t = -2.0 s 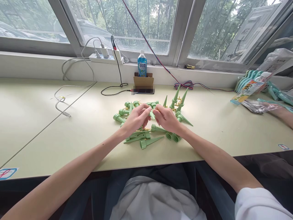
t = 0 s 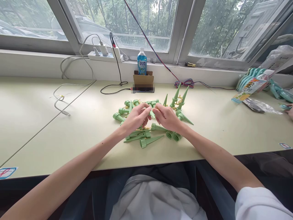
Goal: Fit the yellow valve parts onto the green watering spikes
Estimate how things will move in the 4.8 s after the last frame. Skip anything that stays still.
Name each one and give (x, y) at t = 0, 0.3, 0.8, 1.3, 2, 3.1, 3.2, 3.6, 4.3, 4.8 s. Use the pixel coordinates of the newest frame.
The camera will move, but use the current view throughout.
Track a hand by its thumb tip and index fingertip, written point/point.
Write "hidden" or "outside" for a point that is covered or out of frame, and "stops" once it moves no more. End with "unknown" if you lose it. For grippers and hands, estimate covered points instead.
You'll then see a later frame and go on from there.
green watering spike: (152, 114) (153, 115) (155, 116) (154, 118) (155, 113) (158, 105) (159, 105) (155, 111) (153, 107) (154, 111)
left hand: (153, 108)/(152, 113) (153, 108)/(152, 113) (156, 109)/(154, 112) (155, 111)/(152, 107) (155, 116)/(156, 116) (155, 109)/(151, 109) (152, 105)/(151, 115) (153, 105)/(154, 121) (159, 117)/(153, 118) (155, 116)/(157, 113)
right hand: (152, 109)/(159, 116) (152, 109)/(158, 117) (153, 108)/(160, 116) (155, 107)/(159, 119) (158, 103)/(165, 119) (164, 100)/(164, 113) (164, 100)/(164, 113) (160, 105)/(161, 116) (159, 104)/(161, 115) (157, 105)/(160, 117)

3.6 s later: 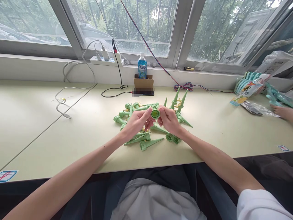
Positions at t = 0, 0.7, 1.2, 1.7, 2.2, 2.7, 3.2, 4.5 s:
left hand: (153, 109)/(154, 124) (159, 120)/(153, 121) (155, 119)/(157, 115) (156, 119)/(155, 119) (157, 121)/(154, 123) (158, 122)/(155, 123) stops

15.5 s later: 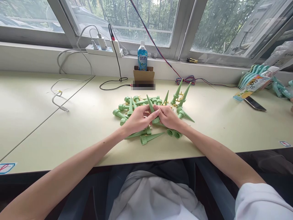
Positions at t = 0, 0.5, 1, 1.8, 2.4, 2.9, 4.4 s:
left hand: (162, 112)/(159, 115) (162, 112)/(156, 116) (163, 112)/(158, 115) (162, 112)/(158, 115) (160, 114)/(156, 117) (161, 114)/(156, 117) (158, 108)/(154, 110)

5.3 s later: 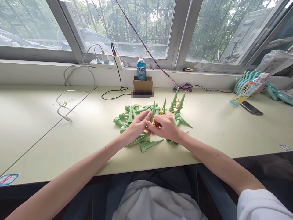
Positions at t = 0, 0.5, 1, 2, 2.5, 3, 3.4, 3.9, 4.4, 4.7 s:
green watering spike: (153, 115) (149, 111) (142, 119) (140, 108) (142, 109) (143, 111) (141, 111) (141, 112) (137, 113) (138, 113)
left hand: (155, 113)/(153, 122) (153, 114)/(150, 118) (146, 120)/(144, 121) (143, 109)/(139, 112) (144, 111)/(139, 114) (145, 113)/(140, 116) (144, 112)/(138, 117) (142, 112)/(138, 118) (141, 108)/(138, 115) (143, 110)/(142, 113)
right hand: (147, 122)/(160, 128) (151, 119)/(162, 125) (163, 107)/(167, 116) (142, 129)/(148, 129) (144, 131)/(150, 131) (146, 130)/(150, 130) (143, 125)/(148, 127) (150, 111)/(151, 116) (150, 110)/(148, 112) (149, 111)/(147, 112)

